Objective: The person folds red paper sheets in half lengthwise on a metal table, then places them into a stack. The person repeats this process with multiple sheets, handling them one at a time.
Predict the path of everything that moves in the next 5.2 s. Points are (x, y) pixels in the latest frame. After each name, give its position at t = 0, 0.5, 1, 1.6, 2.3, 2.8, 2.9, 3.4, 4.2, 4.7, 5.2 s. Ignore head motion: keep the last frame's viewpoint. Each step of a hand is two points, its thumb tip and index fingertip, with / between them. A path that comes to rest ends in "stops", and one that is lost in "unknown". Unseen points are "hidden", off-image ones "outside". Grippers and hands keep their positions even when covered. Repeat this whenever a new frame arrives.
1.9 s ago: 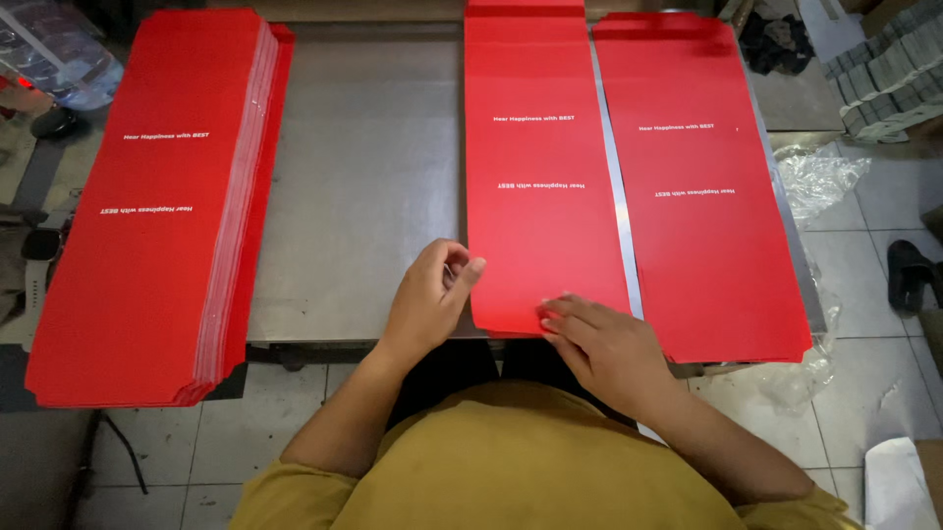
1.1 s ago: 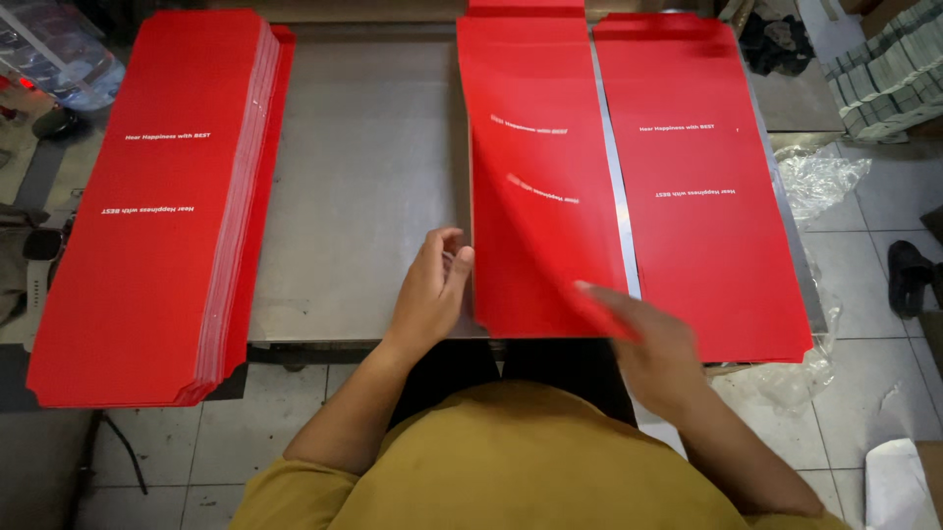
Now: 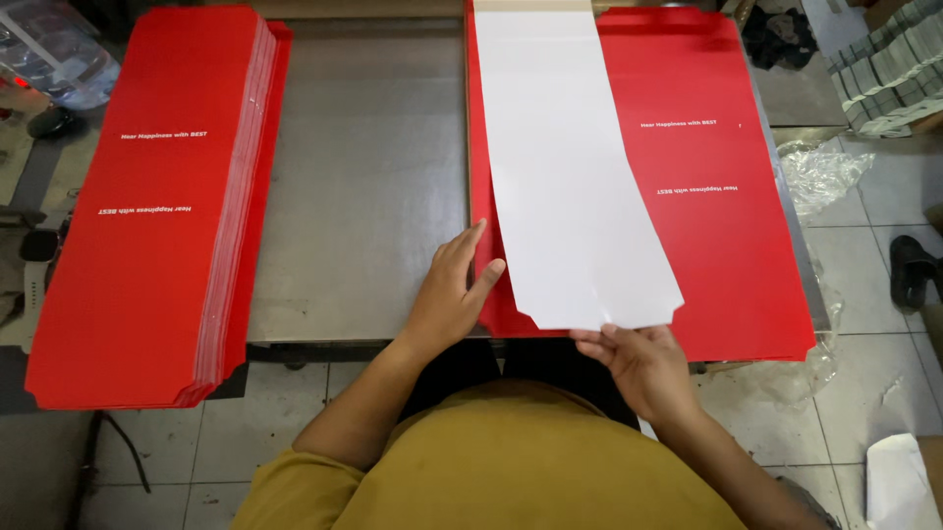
red paper sheet with white back: (563, 162) (546, 118) (542, 92) (546, 48) (546, 48) (546, 48) (546, 48) (546, 48) hidden hidden hidden
red paper sheet with white back: (494, 294) (494, 294) (494, 294) (494, 294) (494, 294) (494, 294) (494, 294) (546, 150) (551, 189) (550, 228) (542, 239)
left hand: (501, 267)/(485, 223) (489, 257)/(481, 223) (489, 258)/(481, 225) (496, 292)/(460, 235) (537, 330)/(486, 246) (496, 291)/(465, 232) (497, 288)/(473, 236) (475, 255)/(467, 242) (483, 254)/(470, 260) (482, 231)/(470, 225) (483, 249)/(475, 163)
right hand: (609, 331)/(608, 320) (585, 276)/(579, 258) (576, 239)/(573, 217) (640, 294)/(662, 240) (606, 335)/(636, 264) (543, 346)/(545, 269) (544, 352)/(540, 282) (561, 317)/(555, 308) (554, 382)/(551, 382) (571, 423)/(547, 419) (590, 345)/(577, 325)

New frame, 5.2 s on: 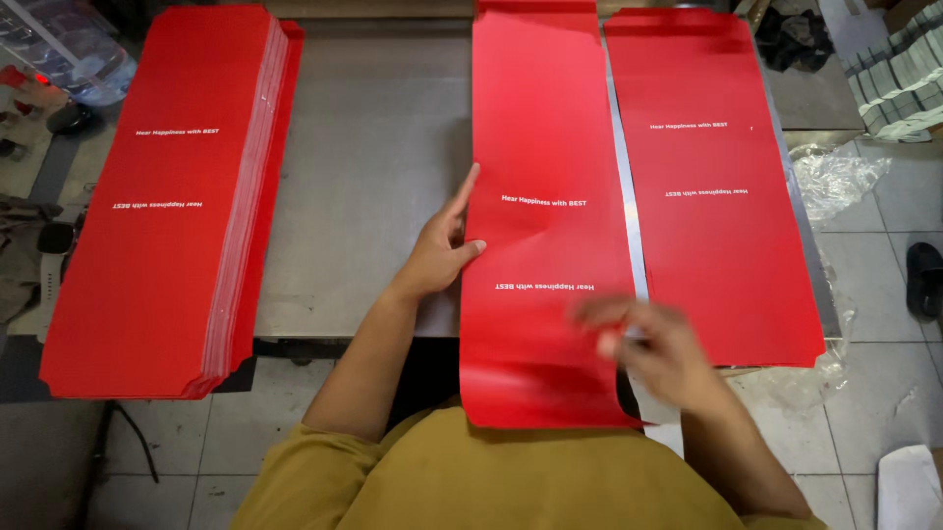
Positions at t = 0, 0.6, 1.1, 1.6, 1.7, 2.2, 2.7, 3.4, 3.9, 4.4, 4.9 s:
red paper sheet with white back: (545, 240) (574, 237) (554, 291) (555, 274) (554, 275) (559, 279) (561, 280) (556, 294) (533, 291) (632, 278) (729, 193)
left hand: (487, 248)/(480, 162) (497, 251)/(488, 185) (494, 230)/(474, 165) (488, 241)/(469, 198) (487, 241)/(468, 198) (487, 244)/(471, 207) (486, 233)/(469, 185) (481, 230)/(473, 171) (457, 210)/(445, 177) (465, 214)/(455, 180) (475, 220)/(472, 194)
right hand: (593, 347)/(581, 326) (641, 231)/(639, 198) (615, 258)/(614, 211) (626, 256)/(651, 219) (629, 256)/(652, 222) (630, 257)/(654, 229) (622, 259)/(649, 221) (571, 421)/(556, 387) (642, 370)/(622, 354) (817, 359)/(760, 372) (840, 378)/(789, 324)

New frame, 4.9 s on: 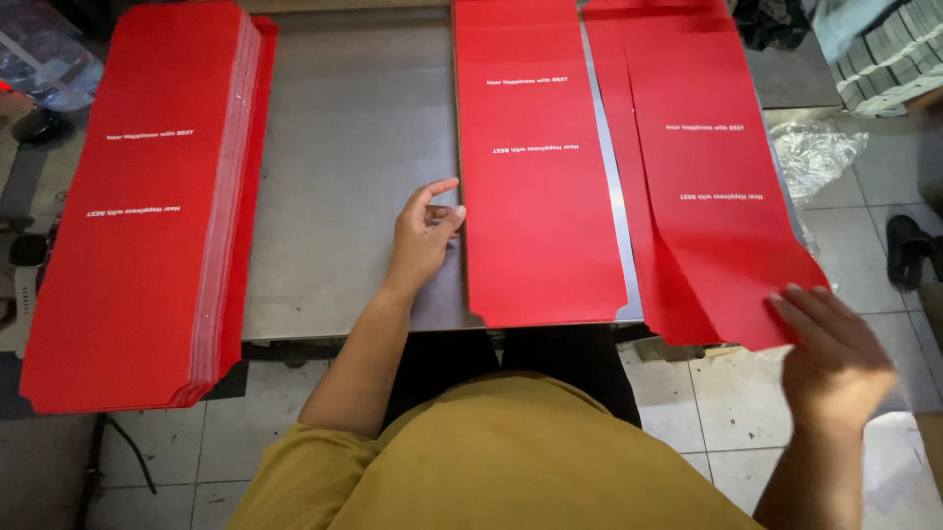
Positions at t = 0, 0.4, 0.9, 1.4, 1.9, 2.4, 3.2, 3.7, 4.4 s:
red paper sheet with white back: (710, 165) (697, 146) (707, 192) stops
thin stack of red paper sheets: (532, 132) (532, 132) (537, 142) (539, 155) (538, 137) (492, 158) (441, 228) (483, 236) (536, 219)
left hand: (461, 209)/(457, 183) (472, 239)/(461, 206) (480, 308)/(464, 260) (480, 306)/(461, 256) (473, 306)/(458, 273) (413, 327)/(402, 307) (328, 420)/(311, 379) (290, 344)/(278, 315) (398, 64)/(397, 56)
right hand: (827, 349)/(776, 298) (725, 341)/(715, 295) (661, 326)/(639, 269) (647, 295)/(613, 260) (612, 264)/(609, 256) (463, 326)/(471, 298) (580, 68)/(589, 81) (691, 132)/(690, 128) (737, 337)/(728, 338)

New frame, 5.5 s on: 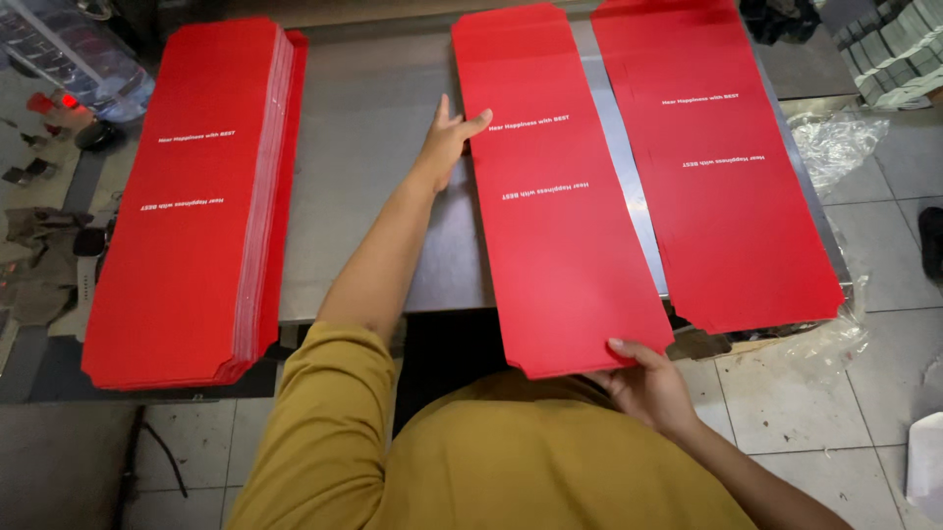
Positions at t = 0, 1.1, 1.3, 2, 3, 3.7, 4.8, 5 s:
thin stack of red paper sheets: (541, 165) (540, 134) (536, 152) (544, 191) stops
red paper sheet with white back: hidden (541, 145) (541, 145) (541, 145) (615, 185) (705, 191) (688, 178) (688, 178)
left hand: (491, 112)/(441, 98) (500, 302)/(462, 247) (512, 323)/(473, 260) (496, 289)/(480, 245) (515, 289)/(507, 279) (539, 342)/(530, 287) (528, 317)/(526, 316) (531, 312)/(527, 314)
right hand: (610, 344)/(608, 333) (636, 353)/(631, 353) (639, 318)/(669, 245) (575, 322)/(566, 273) (689, 234)/(687, 228) (773, 298)/(754, 298) (577, 321)/(581, 307) (585, 305)/(583, 300)

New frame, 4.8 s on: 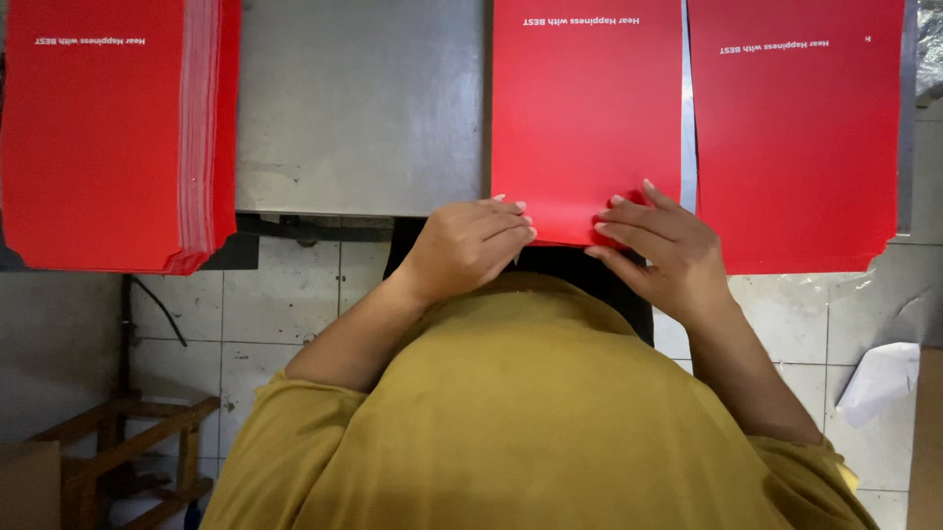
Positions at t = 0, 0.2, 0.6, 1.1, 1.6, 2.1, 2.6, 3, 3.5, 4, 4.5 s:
red paper sheet with white back: (585, 66) (586, 68) (585, 66) (694, 57) (798, 80) (809, 88) (804, 70) (842, 50) (842, 50) (842, 50) hidden
red paper sheet with white back: hidden hidden hidden (579, 52) (579, 52) (579, 52) (579, 52) (601, 58) (591, 39) (673, 53) (793, 62)
left hand: (533, 237)/(531, 234) (538, 233)/(533, 234) (524, 242)/(519, 236) (522, 234)/(534, 222) (523, 232)/(533, 223) (521, 232)/(534, 222) (524, 233)/(533, 224) (520, 233)/(522, 233) (513, 208)/(495, 199) (542, 239)/(531, 201) (550, 261)/(534, 209)
right hand: (589, 244)/(598, 230) (602, 227)/(601, 220) (609, 222)/(600, 191) (808, 252)/(743, 223) (812, 251)/(802, 252) (837, 301)/(818, 267) (787, 258)/(788, 215) (673, 244)/(707, 205) (616, 218)/(608, 180) (780, 257)/(722, 205) (845, 262)/(807, 230)

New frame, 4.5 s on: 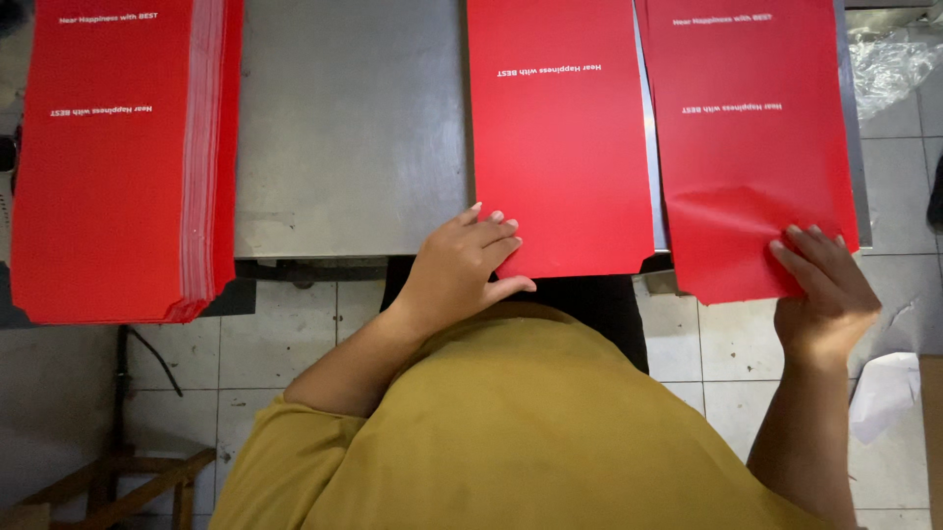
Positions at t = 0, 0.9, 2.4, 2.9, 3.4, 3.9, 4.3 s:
red paper sheet with white back: (554, 85) (553, 115) (708, 118) (741, 114) (725, 114) stops
red paper sheet with white back: hidden hidden (549, 110) (549, 110) (552, 114) (562, 107) (622, 117)
left hand: (536, 289)/(518, 241) (517, 273)/(519, 264) (512, 264)/(519, 257) (502, 255)/(505, 260) (511, 265)/(494, 266) (508, 250)/(509, 225) (523, 286)/(514, 224)
right hand: (815, 276)/(775, 248) (588, 295)/(595, 246) (806, 276)/(771, 276) (787, 284)/(759, 247) (613, 272)/(617, 247) (648, 201)/(649, 196) (747, 228)/(694, 230)

